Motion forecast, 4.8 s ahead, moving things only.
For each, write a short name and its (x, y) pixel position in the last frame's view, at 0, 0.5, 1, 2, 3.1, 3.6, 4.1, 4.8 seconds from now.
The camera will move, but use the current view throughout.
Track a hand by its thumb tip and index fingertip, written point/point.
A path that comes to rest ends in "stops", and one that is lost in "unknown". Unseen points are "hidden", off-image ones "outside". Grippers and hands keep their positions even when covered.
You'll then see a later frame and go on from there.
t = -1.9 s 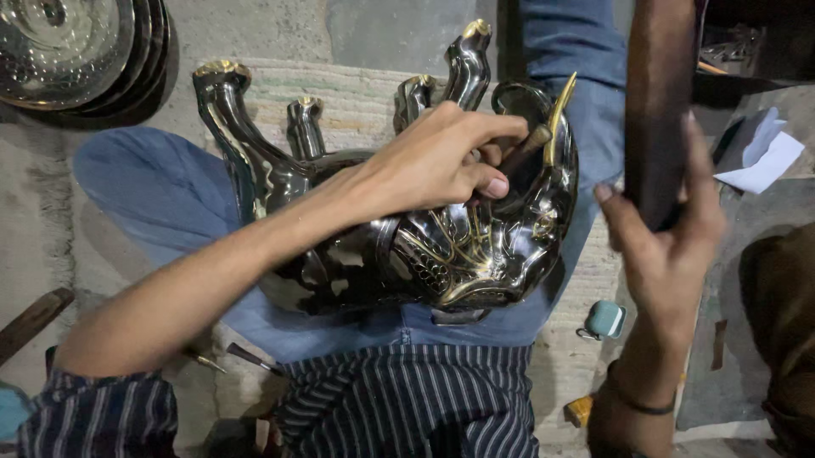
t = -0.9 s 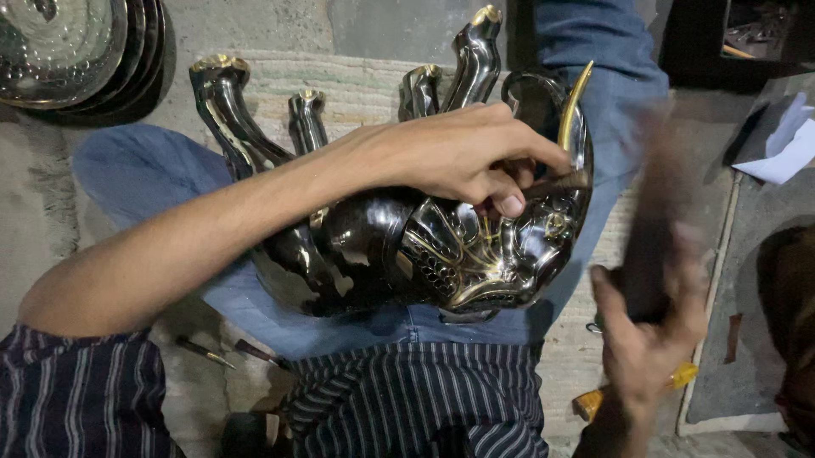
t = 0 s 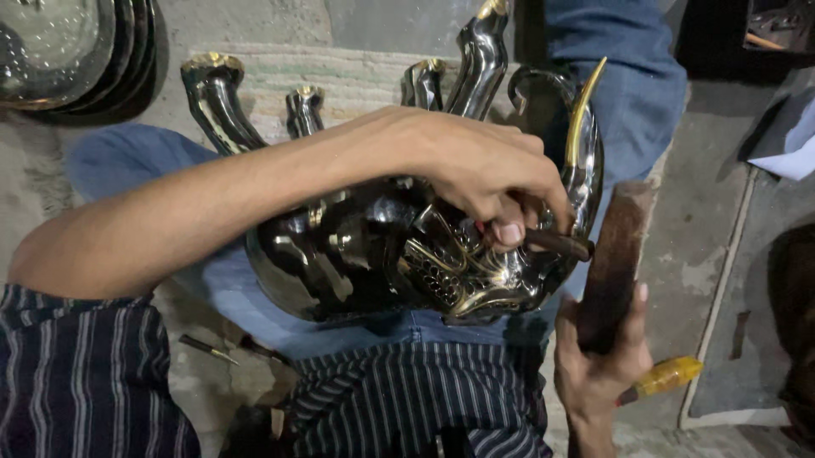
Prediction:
small metal engraving chisel: (545, 240) (546, 185) (544, 206) (545, 201) (524, 162) (492, 147) (477, 144) (533, 156)
flat dark wooden mallet stick: (614, 267) (680, 253) (685, 241) (685, 202) (689, 75) (576, 45) (573, 41) (705, 132)
left hand: (513, 239)/(556, 235) (512, 211)/(579, 179) (512, 226)/(567, 215) (512, 214)/(569, 193) (533, 190)/(561, 126) (499, 173)/(494, 145) (482, 172)/(484, 142) (513, 179)/(531, 157)
right hand: (561, 313)/(637, 289) (591, 303)/(687, 285) (595, 290)/(689, 276) (601, 271)/(676, 232) (654, 150)/(732, 27) (617, 121)/(591, 20) (621, 125)/outside (651, 230)/(757, 178)

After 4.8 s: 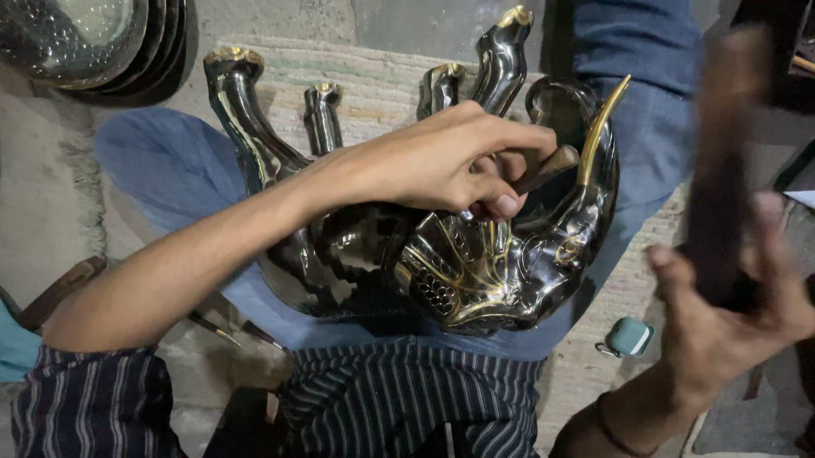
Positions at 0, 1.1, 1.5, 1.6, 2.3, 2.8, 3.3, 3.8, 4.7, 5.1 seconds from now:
small metal engraving chisel: (536, 176) (544, 222) (540, 246) (536, 251) (545, 209) (466, 127) (480, 115) (479, 119) (464, 126) (465, 128)
flat dark wooden mallet stick: (723, 165) (705, 280) (695, 302) (613, 297) (684, 309) outside (673, 19) (499, 36) outside outside
left hand: (513, 197)/(535, 176) (512, 242)/(581, 214) (503, 242)/(569, 243) (501, 247)/(558, 245) (529, 230)/(583, 227) (484, 161)/(479, 125) (489, 142)/(496, 97) (491, 144)/(491, 107) (490, 147)/(474, 116) (488, 153)/(471, 122)
right hand: (656, 262)/(775, 219) (589, 320)/(702, 310) (569, 335)/(692, 331) (556, 338)/(662, 329) (581, 344)/(691, 342) (693, 214)/(783, 175) (614, 105)/(694, 18) (575, 66)/outside (588, 57)/outside (580, 68)/(564, 1)

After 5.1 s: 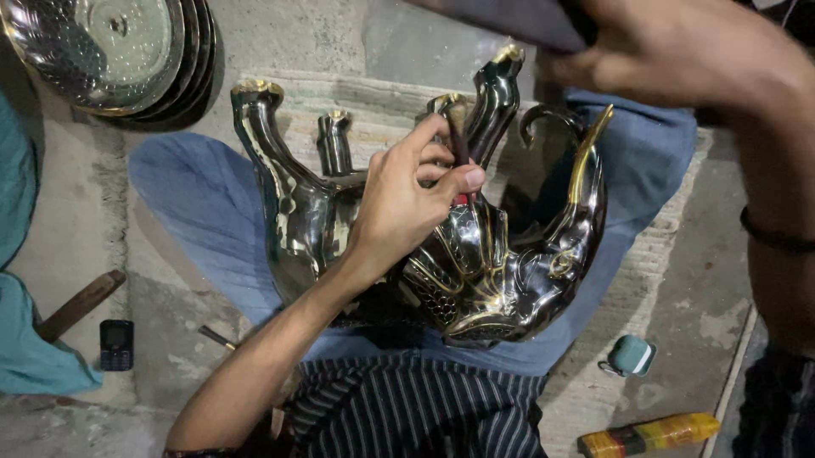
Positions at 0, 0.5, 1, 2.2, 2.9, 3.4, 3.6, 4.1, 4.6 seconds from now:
small metal engraving chisel: (461, 149) (465, 149) (496, 153) (537, 215) (483, 154) (487, 148) (486, 150) (464, 152) (450, 156)
flat dark wooden mallet stick: (503, 15) (513, 66) (650, 38) (688, 222) (740, 151) (670, 61) (534, 53) (525, 29) (537, 20)
left hand: (481, 171)/(466, 144) (484, 171)/(477, 148) (492, 182)/(506, 147) (505, 219)/(558, 208) (487, 184)/(503, 139) (485, 174)/(490, 114) (489, 174)/(495, 123) (470, 167)/(468, 132) (469, 174)/(453, 152)
right hand: (563, 98)/(547, 42) (570, 95)/(559, 31) (587, 83)/outside (586, 289)/(670, 243) (637, 235)/(670, 221) (610, 111)/(654, 57) (558, 119)/(567, 34) (554, 104)/(535, 27) (540, 77)/(544, 8)

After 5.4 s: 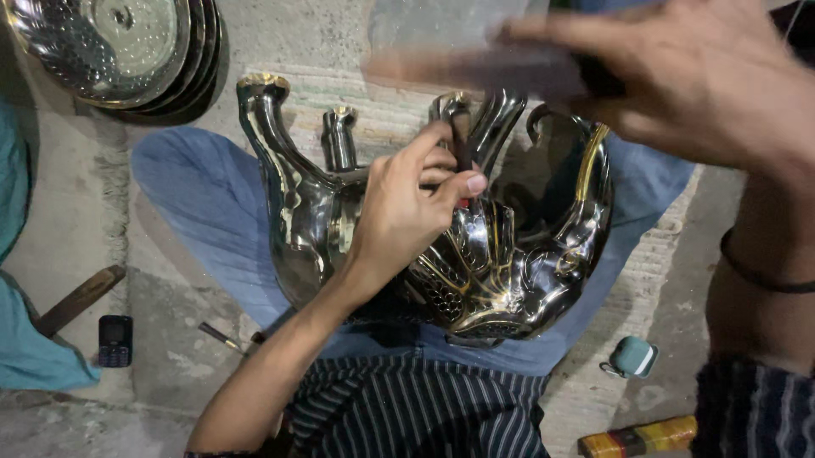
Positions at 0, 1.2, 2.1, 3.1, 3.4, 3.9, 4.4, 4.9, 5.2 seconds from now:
small metal engraving chisel: (462, 154) (513, 161) (543, 196) (510, 164) (492, 145) (496, 145) (474, 150) (452, 155) (451, 158)
flat dark wooden mallet stick: (490, 71) (569, 118) (615, 148) (704, 145) (692, 92) (593, 54) (510, 84) (473, 17) (555, 4)
left hand: (481, 172)/(469, 148) (505, 190)/(523, 137) (516, 212)/(552, 177) (494, 193)/(531, 157) (490, 181)/(508, 136) (493, 179)/(520, 134) (475, 176)/(484, 124) (469, 175)/(458, 158) (467, 179)/(457, 162)
right hand: (577, 112)/(520, 44) (597, 187)/(616, 96) (607, 219)/(668, 146) (610, 228)/(692, 183) (603, 173)/(658, 153) (573, 123)/(609, 59) (565, 132)/(548, 56) (561, 101)/(532, 42) (542, 52)/outside

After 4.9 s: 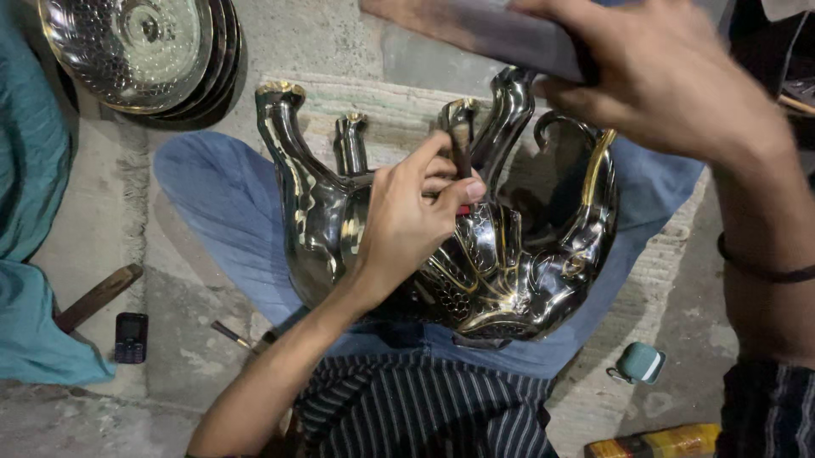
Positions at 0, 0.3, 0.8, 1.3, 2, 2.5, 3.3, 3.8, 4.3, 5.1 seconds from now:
small metal engraving chisel: (462, 160) (461, 163) (477, 162) (506, 165) (533, 177) (548, 217) (474, 165) (476, 164) (475, 167) (473, 176)
flat dark wooden mallet stick: (484, 31) (562, 20) (508, 47) (556, 119) (634, 117) (613, 196) (752, 165) (621, 84) (570, 54) (521, 133)
left hand: (478, 179)/(468, 163) (477, 183)/(467, 167) (486, 186)/(474, 136) (499, 191)/(511, 141) (518, 210)/(541, 156) (523, 239)/(564, 204) (489, 189)/(493, 158) (483, 186)/(480, 155) (485, 186)/(478, 158) (489, 199)/(475, 173)
right hand: (568, 110)/(540, 54) (550, 65)/outside (566, 130)/(535, 49) (597, 160)/(594, 70) (603, 210)/(655, 118) (588, 266)/(665, 194) (650, 230)/(776, 191) (591, 146)/(656, 64) (547, 130)/(532, 44) (613, 182)/(558, 102)

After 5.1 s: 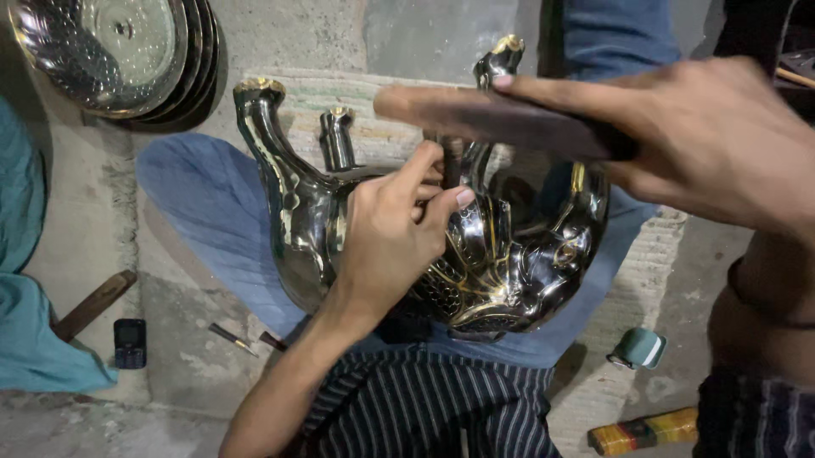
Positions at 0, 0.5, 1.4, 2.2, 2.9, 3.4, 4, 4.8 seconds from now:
small metal engraving chisel: (452, 168) (507, 169) (540, 239) (540, 238) (536, 216) (536, 228) (532, 246) (460, 177)
flat dark wooden mallet stick: (503, 121) (729, 232) (674, 300) (608, 284) (601, 269) (620, 284) (594, 282) (701, 82)
left hand: (469, 191)/(454, 165) (504, 203)/(542, 142) (506, 254)/(582, 239) (507, 252)/(570, 229) (505, 238)/(556, 196) (507, 250)/(565, 211) (504, 265)/(551, 247) (476, 202)/(470, 153)
right hand: (601, 167)/(539, 86) (622, 274)/(721, 242) (580, 332)/(676, 316) (569, 332)/(645, 298) (578, 333)/(639, 274) (577, 342)/(658, 291) (576, 348)/(643, 292) (634, 150)/(694, 94)

